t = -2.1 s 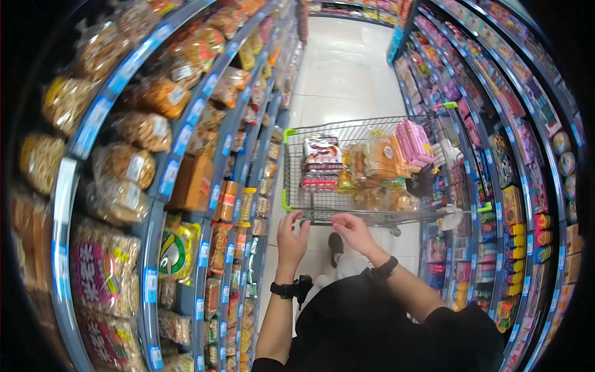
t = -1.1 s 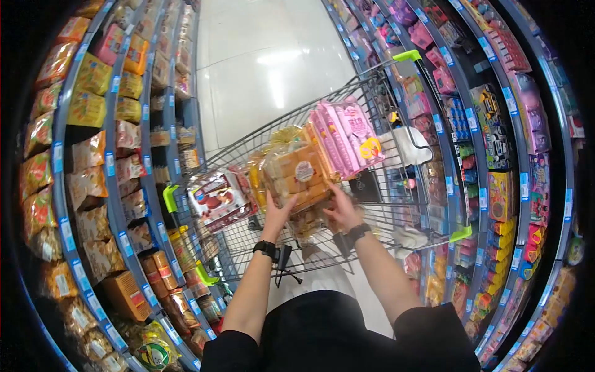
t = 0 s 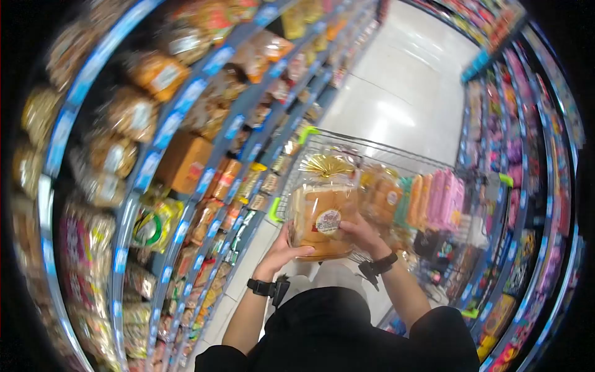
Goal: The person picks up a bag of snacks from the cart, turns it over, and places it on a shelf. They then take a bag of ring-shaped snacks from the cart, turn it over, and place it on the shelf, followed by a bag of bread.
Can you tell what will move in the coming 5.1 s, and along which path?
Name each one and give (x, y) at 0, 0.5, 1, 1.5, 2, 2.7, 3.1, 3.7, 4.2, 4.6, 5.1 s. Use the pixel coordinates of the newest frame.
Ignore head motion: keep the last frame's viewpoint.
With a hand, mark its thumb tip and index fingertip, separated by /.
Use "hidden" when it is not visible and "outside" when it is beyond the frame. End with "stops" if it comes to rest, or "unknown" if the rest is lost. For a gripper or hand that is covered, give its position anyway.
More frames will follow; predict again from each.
clear bag of bread rolls with gold tie: (324, 218) (189, 305) (164, 332) (157, 335) (157, 327) (155, 333) (160, 336) (160, 344) (173, 319) (161, 327) (167, 330)
left hand: (313, 250)/(299, 219) (184, 324)/(169, 302) (166, 350)/(154, 333) (154, 355)/(146, 337) (153, 347)/(144, 329) (154, 362)/(153, 339) outside/(146, 344) outside/(148, 344) outside/(143, 353) (172, 360)/(153, 344) (174, 357)/(155, 340)
right hand: (341, 224)/(338, 206) (191, 316)/(181, 283) (160, 341)/(151, 313) (155, 342)/(145, 313) (152, 333)/(144, 305) (150, 328)/(146, 312) (162, 326)/(165, 327) (154, 346)/(150, 330) (163, 314)/(162, 319) (161, 317)/(158, 305) (168, 333)/(159, 308)

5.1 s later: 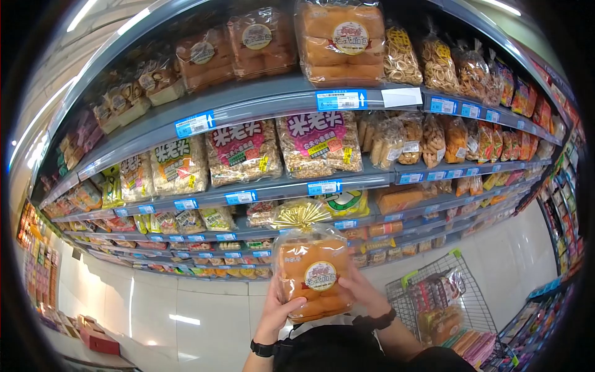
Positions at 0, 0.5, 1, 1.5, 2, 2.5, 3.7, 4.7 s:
clear bag of bread rolls with gold tie: (313, 273) (314, 272) (310, 271) (300, 269) (310, 274) (307, 272) (294, 264) (298, 266)
left hand: (305, 300)/(287, 268) (306, 299)/(289, 269) (302, 298)/(284, 267) (285, 287)/(271, 268) (283, 293)/(282, 265) (276, 285)/(281, 263) (274, 280)/(266, 261) (285, 285)/(272, 261)
right hand: (337, 279)/(337, 254) (338, 277)/(337, 254) (333, 276)/(333, 251) (334, 269)/(332, 253) (333, 269)/(319, 260) (338, 256)/(316, 257) (329, 265)/(322, 248) (324, 281)/(326, 248)

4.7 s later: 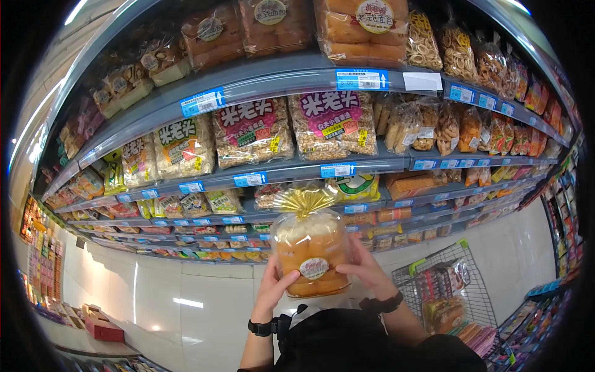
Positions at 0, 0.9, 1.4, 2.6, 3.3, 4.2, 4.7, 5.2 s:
clear bag of bread rolls with gold tie: (311, 253) (312, 261) (310, 255) (300, 255) (254, 185) (250, 29) (262, 14) (267, 16)
left hand: (297, 273)/(284, 247) (306, 291)/(279, 250) (261, 278)/(270, 247) (246, 259)/(264, 258) (237, 213)/(231, 196) (227, 52)/(211, 38) (242, 34)/(234, 30) (249, 13)/(240, 22)
right hand: (338, 269)/(340, 234) (349, 280)/(340, 239) (346, 254)/(341, 228) (332, 236)/(316, 237) (285, 231)/(287, 166) (292, 53)/(298, 14) (291, 49)/(296, 27) (272, 52)/(287, 13)

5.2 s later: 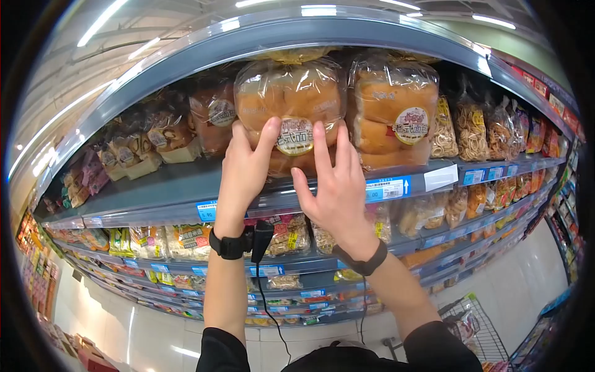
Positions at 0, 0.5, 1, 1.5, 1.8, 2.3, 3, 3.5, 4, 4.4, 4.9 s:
clear bag of bread rolls with gold tie: (291, 116) (300, 116) (301, 128) stops
clear bag of bread rolls with gold tie: (459, 361) (459, 361) (459, 361) (459, 361) (459, 361) (459, 361) (459, 363) (470, 359) (466, 351) (403, 361) (295, 364)
left hand: (275, 123)/(261, 124) (287, 120)/(260, 131) (313, 241)/(286, 197) (403, 341)/(407, 321) outside/(438, 360) outside/(461, 370) (466, 367)/(461, 354) (474, 363)/(469, 354) (470, 364)/(467, 346) outside/(391, 348) outside/(264, 358)
right hand: (301, 172)/(319, 127) (301, 187)/(313, 143) (319, 268)/(327, 231) (381, 370)/(393, 355) outside outside (460, 371)/outside outside (480, 361)/(480, 354) outside/(434, 354) outside/(314, 360)

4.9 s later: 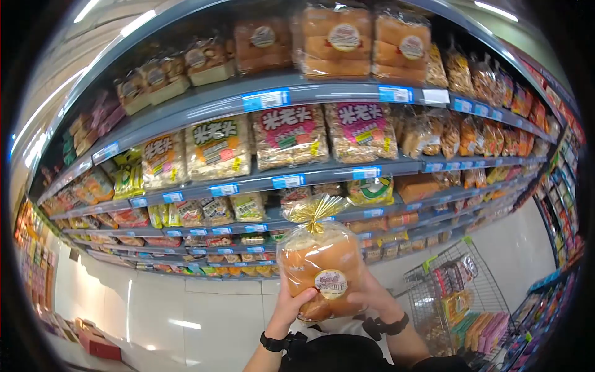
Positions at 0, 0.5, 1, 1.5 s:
clear bag of bread rolls with gold tie: (322, 272) (312, 258) (328, 242) (312, 237)
left hand: (315, 290)/(294, 261) (300, 273)/(282, 249) (326, 251)/(302, 227) (304, 243)/(285, 220)
right hand: (345, 298)/(347, 252) (336, 270)/(334, 236) (358, 246)/(351, 217) (339, 241)/(336, 213)

